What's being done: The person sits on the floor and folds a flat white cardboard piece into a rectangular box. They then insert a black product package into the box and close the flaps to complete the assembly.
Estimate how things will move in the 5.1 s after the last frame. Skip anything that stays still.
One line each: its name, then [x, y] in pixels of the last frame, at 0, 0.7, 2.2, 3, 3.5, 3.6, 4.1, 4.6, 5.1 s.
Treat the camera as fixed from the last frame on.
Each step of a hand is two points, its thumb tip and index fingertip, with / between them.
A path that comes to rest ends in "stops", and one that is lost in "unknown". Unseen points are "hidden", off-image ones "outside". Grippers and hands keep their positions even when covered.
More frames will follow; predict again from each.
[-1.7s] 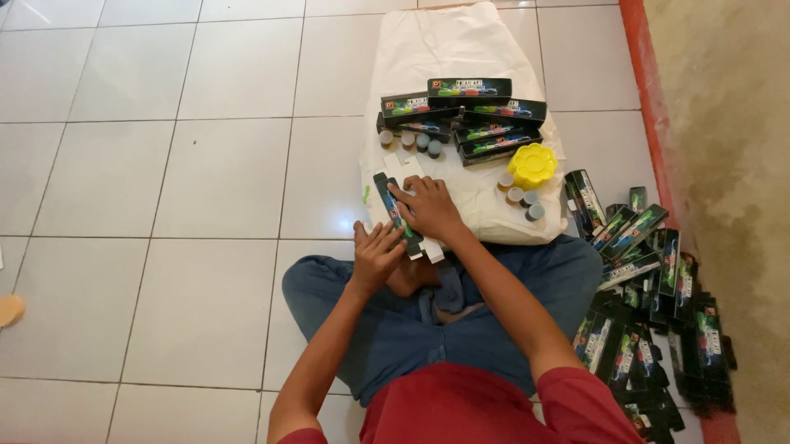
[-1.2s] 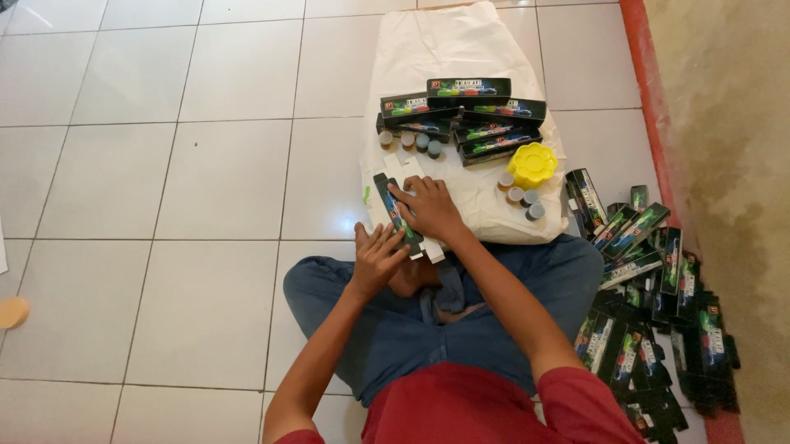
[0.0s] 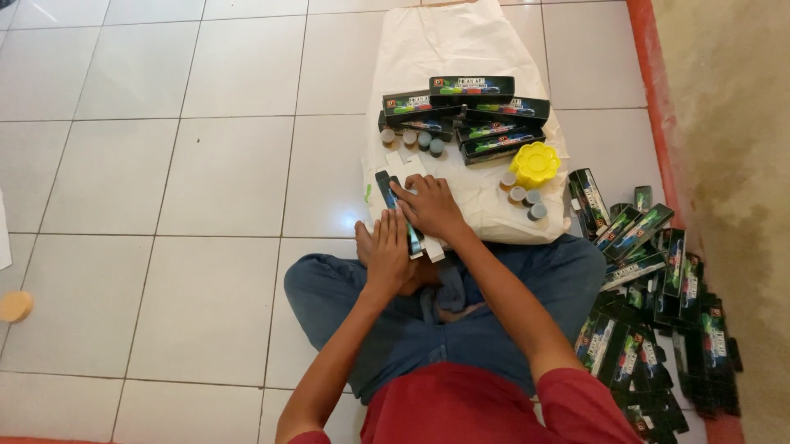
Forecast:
left hand: [415, 255]/[402, 212] [409, 223]/[391, 189] [400, 245]/[378, 212] [402, 213]/[381, 193] [395, 199]/[387, 188] [392, 202]/[384, 187] [395, 209]/[379, 179] [395, 210]/[385, 188] [400, 221]/[392, 199]

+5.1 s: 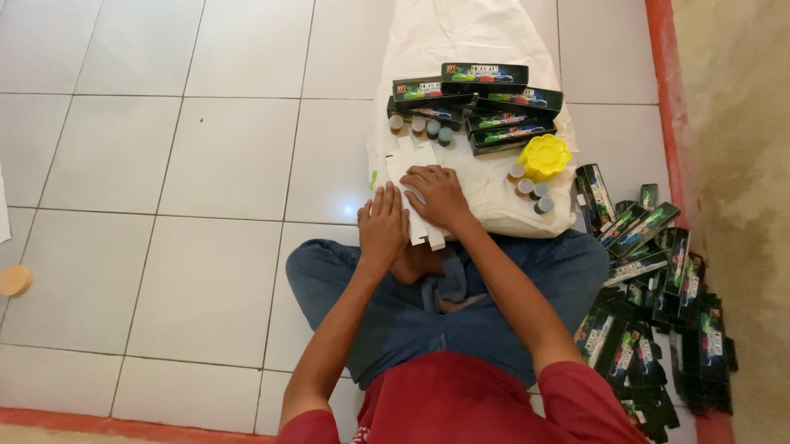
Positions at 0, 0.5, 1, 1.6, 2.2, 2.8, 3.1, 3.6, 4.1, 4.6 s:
left hand: [407, 210]/[399, 187] [403, 231]/[404, 201] [405, 229]/[407, 206] [408, 230]/[411, 222] [412, 232]/[414, 229] [408, 226]/[411, 220] [405, 220]/[410, 203] [398, 206]/[401, 184] [403, 197]/[400, 169] [406, 194]/[398, 162]

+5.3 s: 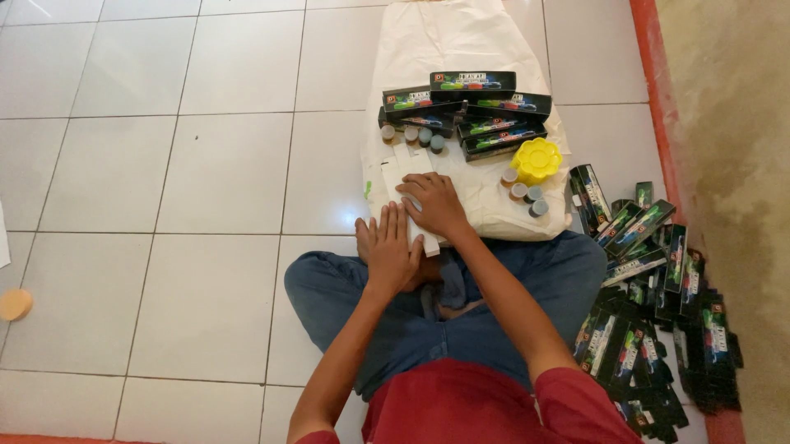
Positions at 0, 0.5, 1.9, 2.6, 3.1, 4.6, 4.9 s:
left hand: [422, 236]/[404, 205] [401, 240]/[407, 220] [425, 239]/[405, 210] [390, 237]/[401, 225] [384, 229]/[377, 206] [384, 195]/[384, 181] [385, 192]/[381, 176]

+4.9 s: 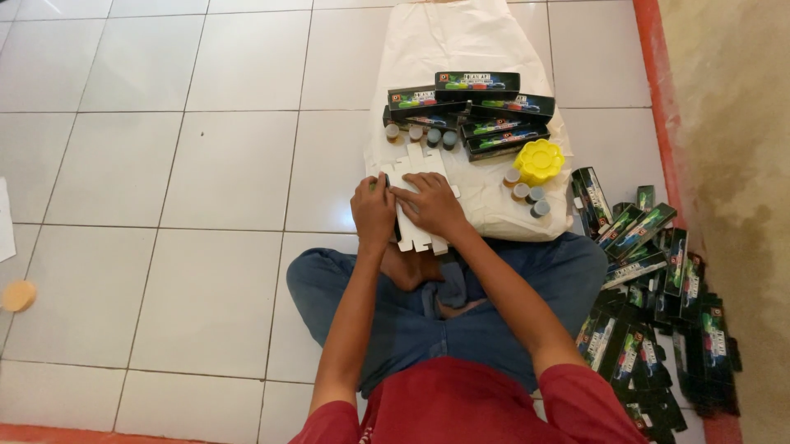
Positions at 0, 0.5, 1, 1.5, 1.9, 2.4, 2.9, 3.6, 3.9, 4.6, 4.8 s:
left hand: [387, 190]/[383, 173] [393, 204]/[387, 184] [401, 208]/[389, 191] [409, 218]/[390, 195] [413, 229]/[392, 203] [401, 249]/[396, 214] [392, 233]/[401, 219] [396, 234]/[400, 227] [388, 227]/[394, 204] stops

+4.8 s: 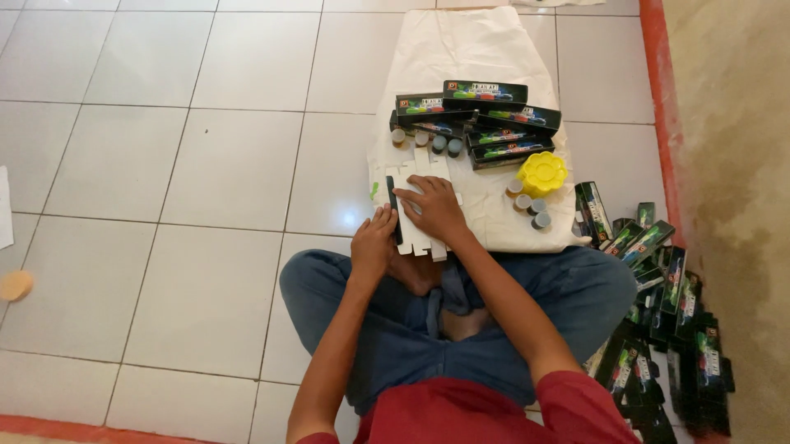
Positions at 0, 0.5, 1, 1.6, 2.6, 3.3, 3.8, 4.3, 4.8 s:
left hand: [391, 232]/[397, 207] [392, 243]/[397, 212] [415, 239]/[396, 218] [409, 223]/[400, 210] [401, 196]/[395, 181] [393, 190]/[390, 177] [395, 200]/[395, 179] [399, 199]/[392, 173] [403, 208]/[393, 184]

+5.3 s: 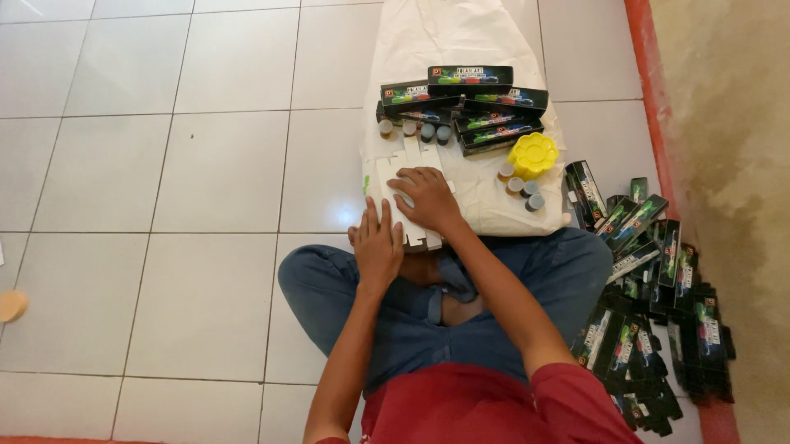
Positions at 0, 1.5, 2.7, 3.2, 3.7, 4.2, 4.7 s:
left hand: [399, 224]/[386, 199] [393, 235]/[397, 229] [388, 227]/[396, 213] [388, 193]/[375, 172] [389, 180]/[375, 159] [398, 178]/[396, 163] [397, 169]/[400, 150]
right hand: [395, 196]/[390, 185] [397, 196]/[393, 186] [397, 197]/[391, 187] [399, 197]/[397, 190] [421, 177]/[414, 181] [437, 167]/[444, 152] [434, 161]/[433, 152]

